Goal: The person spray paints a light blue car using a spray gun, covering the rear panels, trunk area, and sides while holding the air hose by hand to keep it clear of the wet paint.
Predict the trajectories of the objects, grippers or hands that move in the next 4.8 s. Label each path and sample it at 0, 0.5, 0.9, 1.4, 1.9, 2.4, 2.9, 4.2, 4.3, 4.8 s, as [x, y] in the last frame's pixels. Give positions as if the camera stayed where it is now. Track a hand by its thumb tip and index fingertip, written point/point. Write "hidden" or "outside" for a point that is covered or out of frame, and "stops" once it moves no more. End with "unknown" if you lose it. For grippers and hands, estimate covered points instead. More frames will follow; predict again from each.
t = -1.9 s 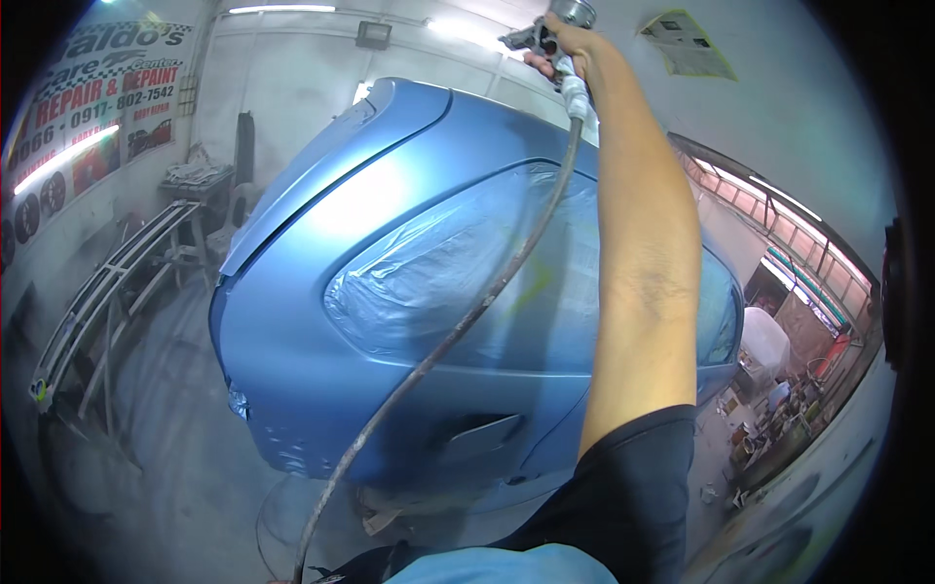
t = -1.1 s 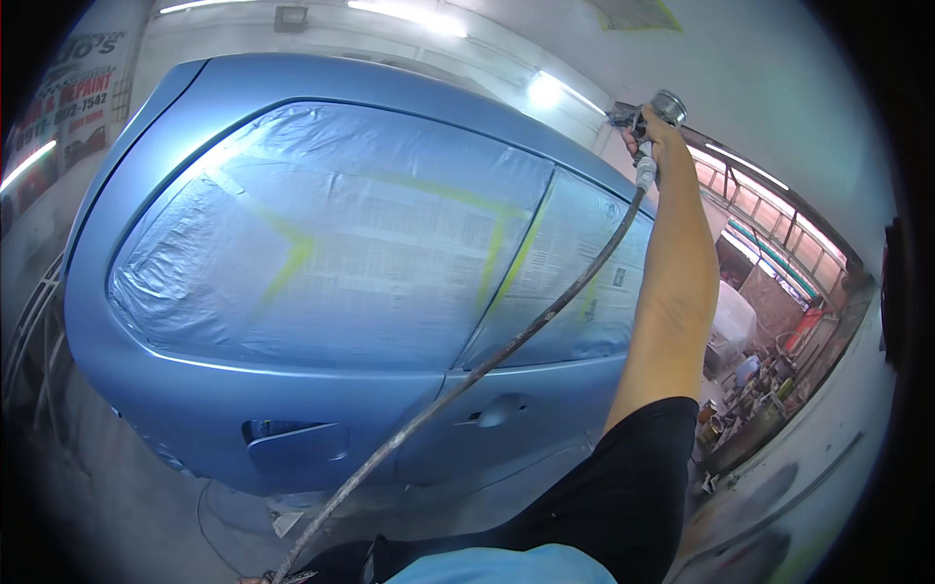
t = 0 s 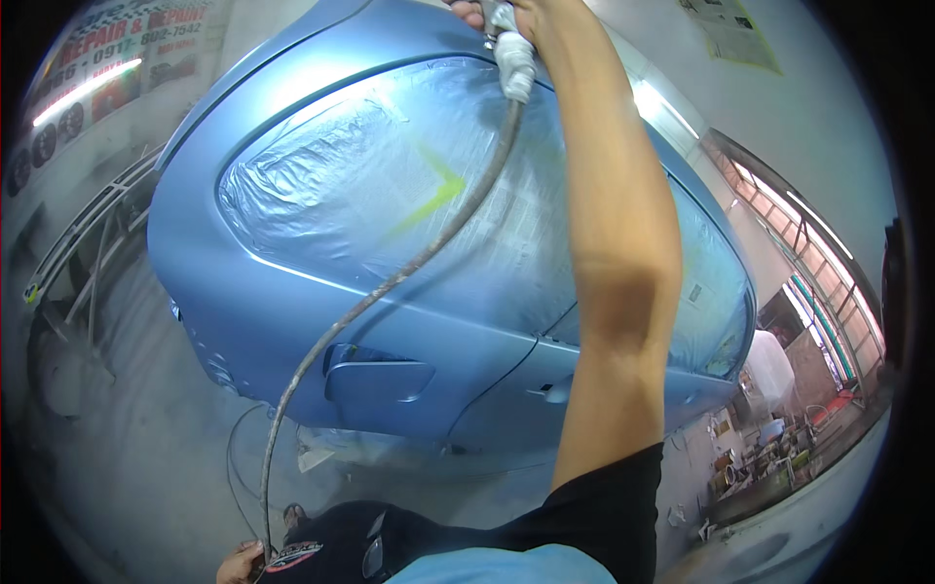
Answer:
metal spray gun with paint cup: [497, 18] [732, 181] [749, 243] [557, 81] [203, 201] outside [220, 61] [624, 409] [646, 423] [308, 374]
dark air hose: [358, 310] [517, 390] [510, 397] [308, 391] [208, 426] [195, 390] [161, 387] [311, 488] [318, 491] [208, 444]
left hand: [262, 537]/[270, 545] [279, 518]/[283, 528] [276, 519]/[280, 534] [184, 504]/[192, 521] [140, 502]/[146, 519] [145, 502]/[154, 520] [127, 471]/[132, 487] [161, 479]/[160, 494] [164, 481]/[163, 496] [151, 478]/[154, 494]
right hand: outside [734, 173]/[712, 187] [743, 228]/[725, 235] [542, 102]/[529, 131] [183, 250]/[213, 258] [326, 12]/[363, 52] [187, 125]/[232, 144] [613, 406]/[600, 418] [628, 412]/[618, 425] [272, 403]/[298, 407]

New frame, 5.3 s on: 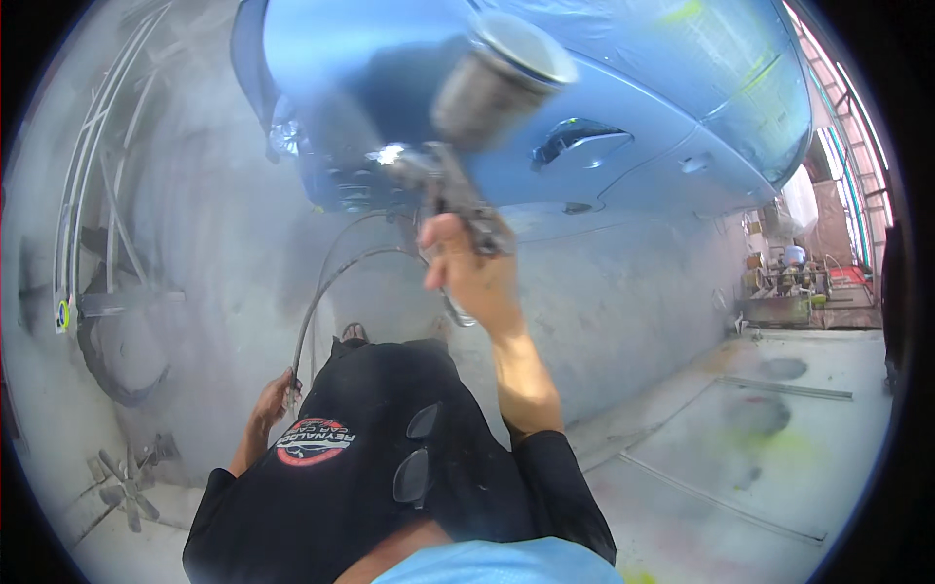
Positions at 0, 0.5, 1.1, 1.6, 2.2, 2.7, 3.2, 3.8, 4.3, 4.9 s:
metal spray gun with paint cup: [460, 146] [697, 204] [685, 237] [457, 217] [614, 237] [673, 235] [581, 247] [500, 270] [553, 309] [554, 306]
dark air hose: [358, 258] [496, 270] [486, 288] [333, 314] [457, 301] [522, 296] [441, 310] [399, 350] [404, 341] [390, 325]
left hand: [289, 369]/[301, 388] [331, 351]/[339, 364] [338, 363]/[344, 383] [289, 392]/[300, 408] [345, 392]/[353, 408] [388, 384]/[393, 399] [353, 397]/[361, 409] [325, 430]/[326, 442] [335, 397]/[338, 410] [359, 339]/[364, 350]
right hand: [450, 214]/[440, 200] [688, 215]/[669, 214] [663, 248]/[653, 247] [419, 272]/[433, 259] [600, 266]/[581, 257] [658, 244]/[646, 241] [552, 271]/[552, 271] [487, 313]/[478, 301] [545, 336]/[527, 325] [545, 334]/[529, 324]

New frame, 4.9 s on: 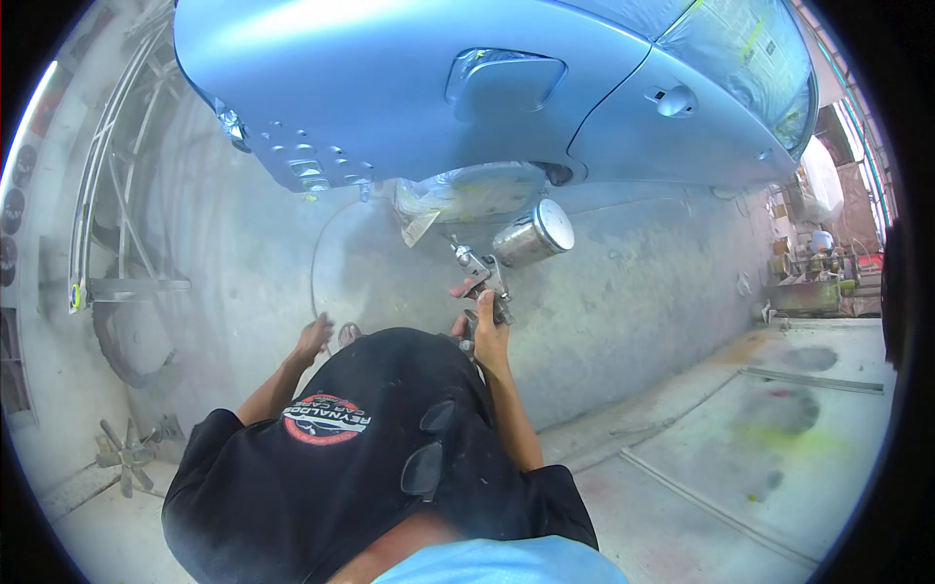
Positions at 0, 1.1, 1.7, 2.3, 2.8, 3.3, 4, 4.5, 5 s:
metal spray gun with paint cup: [500, 260] [503, 308] [503, 312] [503, 308] [507, 302] [505, 303] [506, 306] [589, 262] [589, 245]
dark air hose: [313, 277] [324, 257] [324, 256] [319, 249] [318, 242] [312, 255] [313, 260] [448, 322] [434, 305]
light blue fuel filler door: [508, 88] [475, 79] [480, 76] [478, 72] [476, 71] [479, 77] stops
left hand: [327, 313]/[337, 326] [411, 147]/[437, 133] [415, 142]/[441, 126] [415, 133]/[437, 117] [412, 130]/[437, 116] [419, 132]/[442, 121] [407, 140]/[439, 133] [412, 335]/[401, 319] [337, 380]/[330, 370]
right hand: [488, 291]/[473, 283] [495, 332]/[480, 329] [496, 337]/[481, 333] [496, 331]/[482, 329] [501, 324]/[486, 322] [495, 328]/[482, 327] [499, 330]/[483, 331] [574, 280]/[555, 270] [576, 257]/[560, 245]

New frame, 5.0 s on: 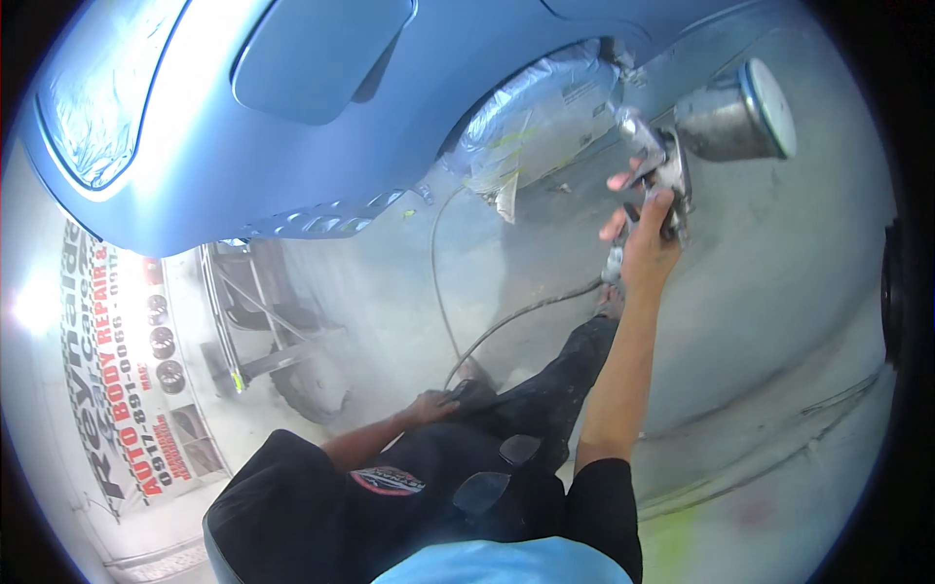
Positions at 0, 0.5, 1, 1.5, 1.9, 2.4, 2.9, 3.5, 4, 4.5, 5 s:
metal spray gun with paint cup: [684, 143] [544, 197] [423, 204] [685, 56] [336, 196] outside [520, 2] [428, 239] [552, 160] [684, 94] [691, 120]
dark air hose: [511, 317] [457, 310] [440, 337] [498, 299] [450, 327] [477, 323] [478, 337] [426, 340] [483, 339] [538, 267] [575, 239]
left hand: [458, 409]/[457, 395] [418, 426]/[403, 398] [424, 429]/[409, 400] [437, 427]/[426, 407] [441, 420]/[435, 402] [448, 422]/[437, 405] [445, 417]/[438, 399] [434, 428]/[423, 410] [441, 440]/[429, 421] [450, 448]/[441, 434] [437, 438]/[426, 428]
right hand: [664, 182]/[636, 165] [517, 220]/[507, 203] [422, 246]/[421, 241] [635, 76]/[619, 83] [340, 274]/[353, 244] outside/[486, 1] [512, 67]/[543, 76] [424, 285]/[429, 259] [540, 213]/[547, 209] [679, 107]/[668, 113] [688, 120]/[676, 127]

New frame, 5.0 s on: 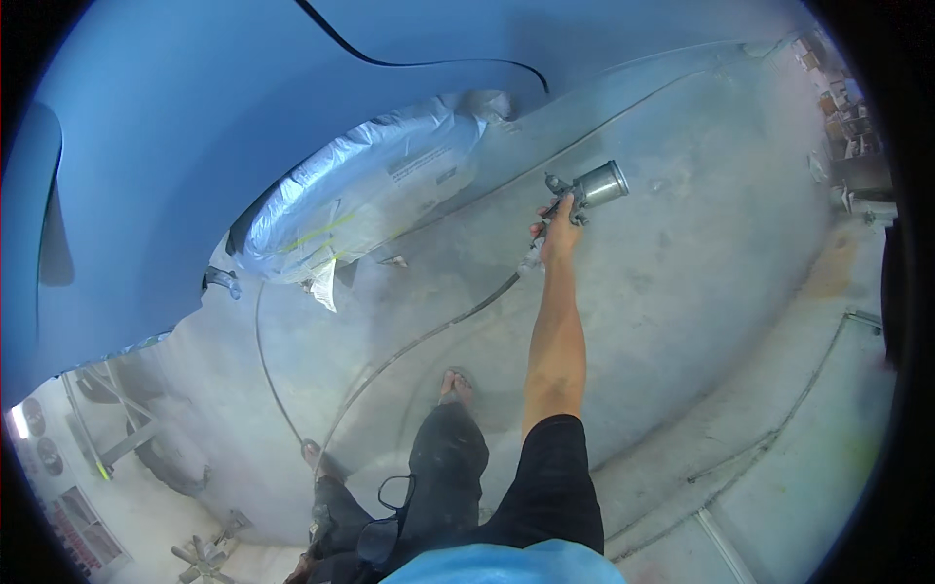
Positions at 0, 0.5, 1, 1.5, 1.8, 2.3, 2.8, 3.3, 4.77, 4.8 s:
metal spray gun with paint cup: [577, 194] [493, 275] [303, 403] hidden hidden [780, 198] [725, 186] [641, 190] [660, 207] [650, 211]
dark air hose: [409, 347] [339, 386] [296, 483] outside [528, 483] [540, 286] [645, 237] [603, 303] [568, 300] [559, 312]
left hand: [298, 540]/[286, 527] [310, 559]/[301, 545] [302, 537]/[294, 519] [422, 514]/[412, 474] [322, 468]/[317, 479] [347, 445]/[341, 482] [488, 461]/[479, 511] [502, 462]/[495, 509] [454, 470]/[453, 506] [450, 474]/[450, 510]
right hand: [574, 195]/[555, 201] [442, 328]/[446, 315] [298, 470]/[307, 444] unknown

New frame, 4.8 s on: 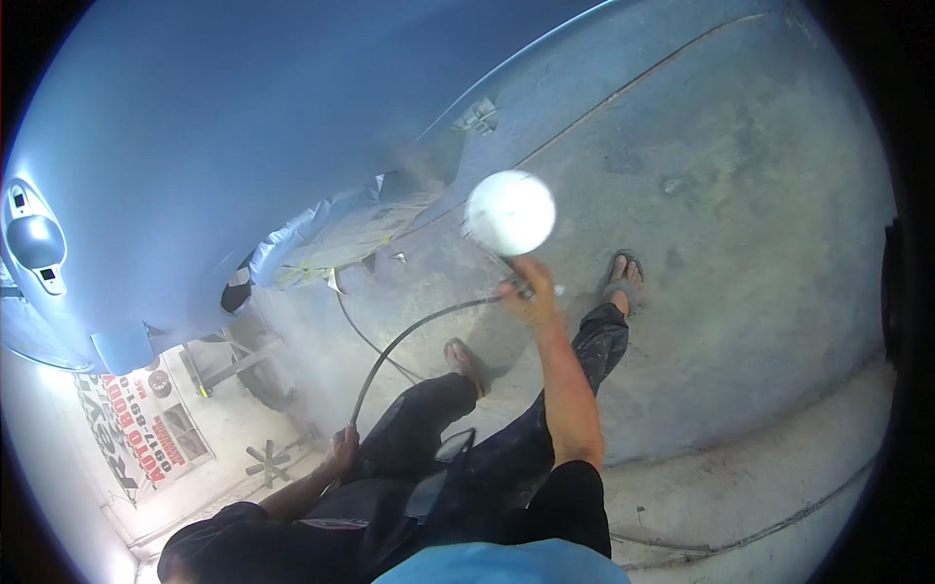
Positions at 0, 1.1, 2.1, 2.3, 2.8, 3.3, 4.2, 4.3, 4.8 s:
metal spray gun with paint cup: [505, 234] [827, 87] [495, 179] [742, 28] hidden outside [207, 136] [263, 19] hidden
dark air hose: [403, 334] [545, 209] [391, 351] [468, 295] [667, 188] [392, 335] [320, 371] [330, 363] [512, 229]
left hand: [352, 421]/[356, 443] [395, 405]/[399, 429] [364, 445]/[373, 466] [375, 437]/[385, 457] [403, 421]/[416, 444] [370, 438]/[384, 451] [366, 451]/[392, 463] [367, 450]/[391, 458] [371, 418]/[395, 427]
right hand: [501, 280]/[510, 251] [819, 107]/[793, 107] [486, 274]/[488, 261] [765, 91]/[721, 106] unknown

